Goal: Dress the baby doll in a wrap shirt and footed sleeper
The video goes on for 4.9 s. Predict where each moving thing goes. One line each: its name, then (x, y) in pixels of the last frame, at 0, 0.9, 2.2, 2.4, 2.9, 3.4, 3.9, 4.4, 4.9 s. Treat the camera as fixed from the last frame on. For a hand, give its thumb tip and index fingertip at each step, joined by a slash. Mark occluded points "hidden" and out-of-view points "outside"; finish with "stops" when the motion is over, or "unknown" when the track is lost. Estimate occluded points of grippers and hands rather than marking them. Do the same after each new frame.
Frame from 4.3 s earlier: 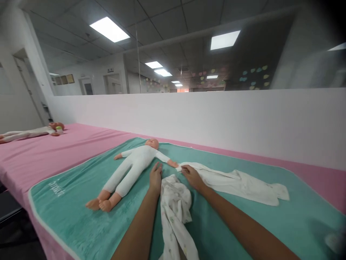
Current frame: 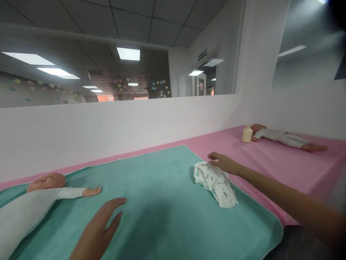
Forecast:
white wrap shirt with teal print: (214, 181) hidden outside outside outside outside outside outside (134, 213)

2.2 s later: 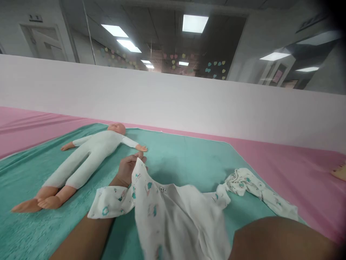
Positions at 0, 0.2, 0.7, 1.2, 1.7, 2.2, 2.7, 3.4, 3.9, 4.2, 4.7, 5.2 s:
white wrap shirt with teal print: (173, 220) (171, 227) (185, 234) outside hidden (211, 254) (177, 182) (181, 163) (178, 164) (180, 167) (175, 168) (169, 166)
left hand: (141, 157)/(139, 160) (149, 163)/(150, 172) (161, 201)/(156, 194) (203, 178)/(195, 188) (132, 166)/(137, 168) (141, 150)/(134, 150) (155, 148)/(148, 151) (175, 170)/(178, 163) (164, 173)/(166, 174) (166, 180)/(163, 185) (139, 158)/(137, 156) (130, 151)/(131, 149)
right hand: outside (204, 219)/(198, 215) (200, 184)/(207, 191) (229, 238)/(212, 181) (236, 185)/(263, 184) (254, 174)/(269, 176) (202, 151)/(202, 154) (194, 159)/(191, 156) (207, 176)/(202, 176) (210, 181)/(207, 184) (183, 174)/(179, 168) (154, 158)/(155, 151)

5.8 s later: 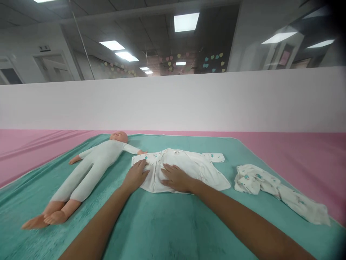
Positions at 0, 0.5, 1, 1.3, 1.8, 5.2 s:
white wrap shirt with teal print: (180, 169) (181, 172) (182, 174) (182, 174) (185, 174) (182, 173)
left hand: (148, 170)/(149, 164) (170, 194)/(170, 190) (169, 187)/(166, 195) (178, 190)/(180, 190) (194, 171)/(194, 166) (134, 155)/(133, 152)
right hand: (163, 181)/(161, 170) (212, 190)/(209, 190) (214, 183)/(212, 187) (220, 158)/(223, 157) (230, 158)/(228, 152) unknown

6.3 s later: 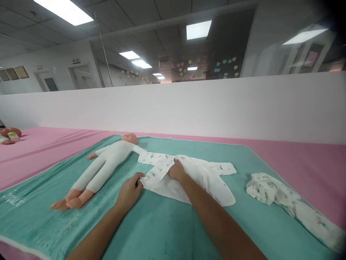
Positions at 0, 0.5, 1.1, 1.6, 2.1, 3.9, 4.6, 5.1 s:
white wrap shirt with teal print: (187, 178) (188, 179) (189, 178) (192, 181) (189, 179) (186, 185) (178, 182) (188, 180)
left hand: (140, 182)/(144, 179) (155, 187)/(148, 189) (141, 177)/(141, 180) (147, 181)/(151, 180) (152, 184)/(158, 181) (178, 161)/(172, 156) (168, 173)/(164, 166) (112, 164)/(111, 162)
right hand: (168, 172)/(166, 170) (171, 161)/(169, 161) (167, 153)/(169, 159) (175, 159)/(175, 157) (189, 165)/(188, 159) (185, 163)/(184, 158) (182, 167)/(180, 160) (158, 167)/(158, 164)

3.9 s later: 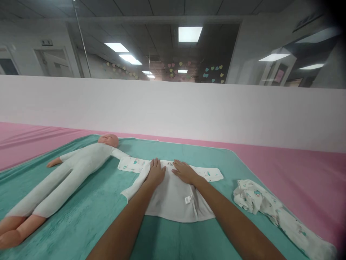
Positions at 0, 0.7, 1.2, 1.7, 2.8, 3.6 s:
baby doll in white bodysuit: (88, 160) (88, 160) (88, 160) (85, 156) (151, 171) (173, 177)
white wrap shirt with teal print: (172, 191) (164, 189) (174, 186) (182, 186) stops
left hand: (164, 167)/(158, 161) (152, 183)/(148, 174) (75, 178)/(76, 174) (71, 155)/(75, 165) (143, 178)/(148, 172) (153, 182)/(154, 188)
right hand: (172, 171)/(171, 164) (169, 175)/(167, 166) (141, 177)/(140, 172) unknown

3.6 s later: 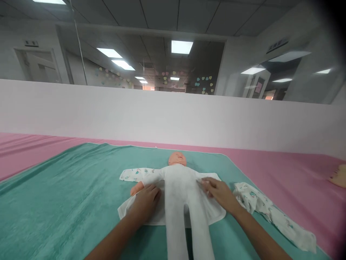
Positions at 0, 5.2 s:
baby doll in white bodysuit: (180, 184) (169, 186)
left hand: (160, 190)/(161, 197) (157, 180)/(160, 176)

